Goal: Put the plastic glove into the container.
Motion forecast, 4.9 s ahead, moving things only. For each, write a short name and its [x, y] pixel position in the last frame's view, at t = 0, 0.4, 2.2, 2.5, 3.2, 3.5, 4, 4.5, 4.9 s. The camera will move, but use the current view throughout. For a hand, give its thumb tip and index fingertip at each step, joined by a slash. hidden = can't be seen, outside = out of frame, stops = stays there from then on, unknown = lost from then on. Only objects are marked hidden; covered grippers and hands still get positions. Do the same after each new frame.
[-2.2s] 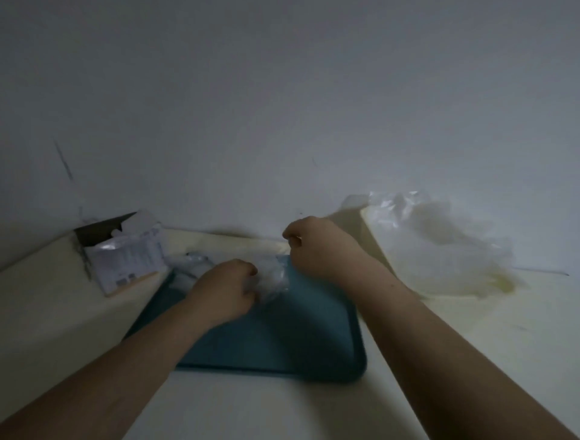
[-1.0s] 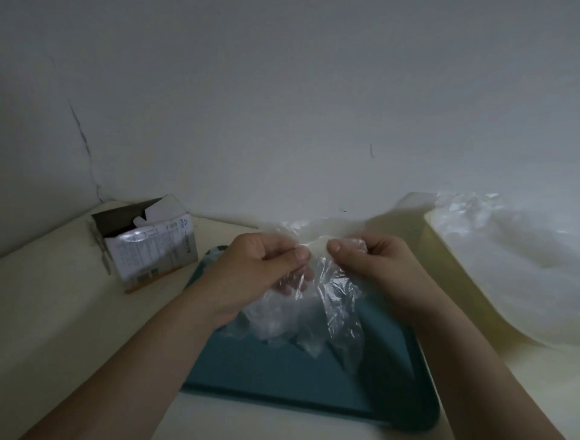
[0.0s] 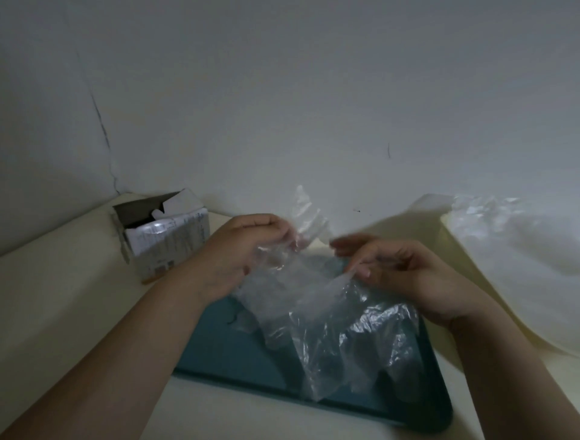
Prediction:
clear plastic glove: [326, 308] [323, 301] [574, 259] [535, 284] [505, 250] hidden hidden hidden hidden
clear plastic glove: hidden hidden hidden hidden [346, 308] [339, 311] [321, 282] [309, 285] [319, 287]
left hand: [289, 230]/[296, 240] [279, 201]/[313, 241] [561, 197]/[549, 202] [505, 235]/[510, 225] [433, 233]/[435, 220] [362, 279]/[362, 272] [303, 286]/[301, 300] [320, 240]/[328, 253] [313, 250]/[314, 252]
right hand: [358, 276]/[349, 277] [347, 254]/[346, 266] outside outside/[571, 196] [494, 299]/[474, 274] [481, 246]/[452, 228] [355, 279]/[341, 267] [324, 276]/[327, 219] [336, 241]/[346, 257]

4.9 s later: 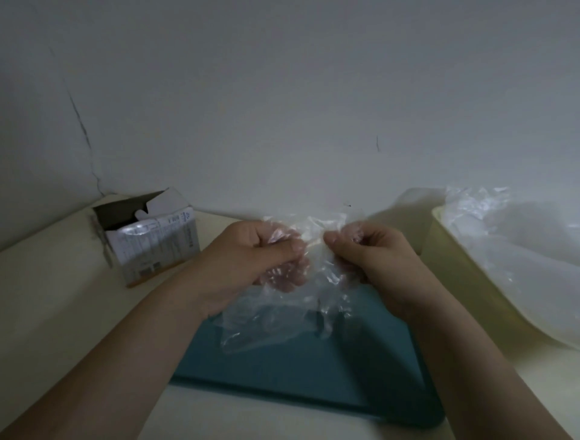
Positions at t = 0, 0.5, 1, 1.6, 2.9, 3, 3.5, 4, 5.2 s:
clear plastic glove: [308, 286] [345, 289] [348, 326] [326, 325] outside outside [547, 282] hidden hidden
clear plastic glove: hidden [253, 308] [270, 293] [256, 278] [331, 272] [372, 271] [505, 252] [534, 264] hidden
left hand: [302, 247]/[303, 249] [269, 231]/[269, 235] [276, 310]/[273, 314] [283, 247]/[289, 257] [350, 232]/[369, 225] [383, 219]/[411, 211] [513, 147]/outside [483, 215]/[493, 212] [302, 299]/[302, 297]
right hand: [326, 238]/[336, 254] [351, 222]/[349, 235] [344, 267]/[338, 273] [319, 273]/[314, 268] [557, 163]/[539, 175] outside [502, 218]/[511, 195] outside [403, 235]/[393, 242]

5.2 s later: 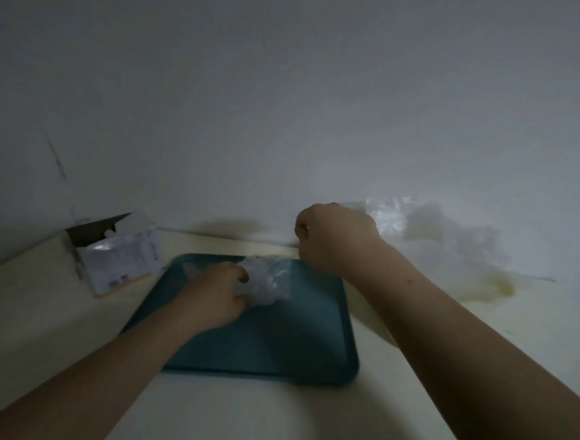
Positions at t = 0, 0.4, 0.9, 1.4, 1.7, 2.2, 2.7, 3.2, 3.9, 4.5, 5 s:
clear plastic glove: [265, 279] [252, 282] [259, 289] [271, 300] [264, 299] [263, 298] [278, 287] [348, 294] [296, 331] [285, 332] [331, 303]
clear plastic glove: hidden hidden hidden hidden hidden hidden hidden hidden [246, 300] [239, 300] [252, 255]
left hand: [245, 296]/[246, 295] [235, 274]/[236, 284] [237, 237]/[249, 258] [240, 264]/[238, 263] [241, 256]/[244, 244] [231, 254]/[224, 250] [225, 231]/[222, 235] [306, 292]/[306, 302] [254, 243]/[264, 225] [257, 238]/[271, 240] [237, 231]/[249, 234]
right hand: [309, 233]/[304, 240] [281, 271]/[268, 248] [260, 251]/[261, 251] [276, 235]/[277, 248] [260, 248]/[255, 245] [267, 234]/[269, 255] [274, 219]/[270, 227] [339, 240]/[339, 252] [293, 299]/[280, 291] [266, 271]/[267, 286] [326, 246]/[321, 261]

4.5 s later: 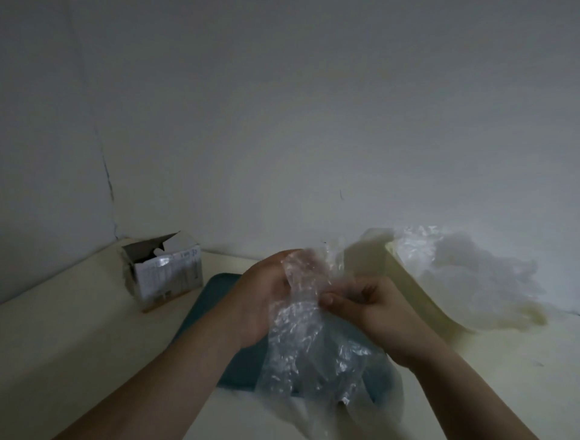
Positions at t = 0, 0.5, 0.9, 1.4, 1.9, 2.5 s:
clear plastic glove: [340, 349] [379, 324] [412, 319] [456, 280] hidden hidden
clear plastic glove: [295, 318] [299, 276] [303, 275] [364, 249] [458, 266] [436, 259]
left hand: [311, 261]/[322, 263] [287, 253]/[296, 257] [290, 247]/[293, 252] [357, 214]/[366, 219] [429, 224]/[428, 227] [400, 229]/[403, 227]
right hand: [322, 291]/[321, 306] [373, 271]/[369, 284] [398, 248]/[391, 259] [446, 228]/[451, 235] [488, 239]/[492, 219] [411, 289]/[399, 265]

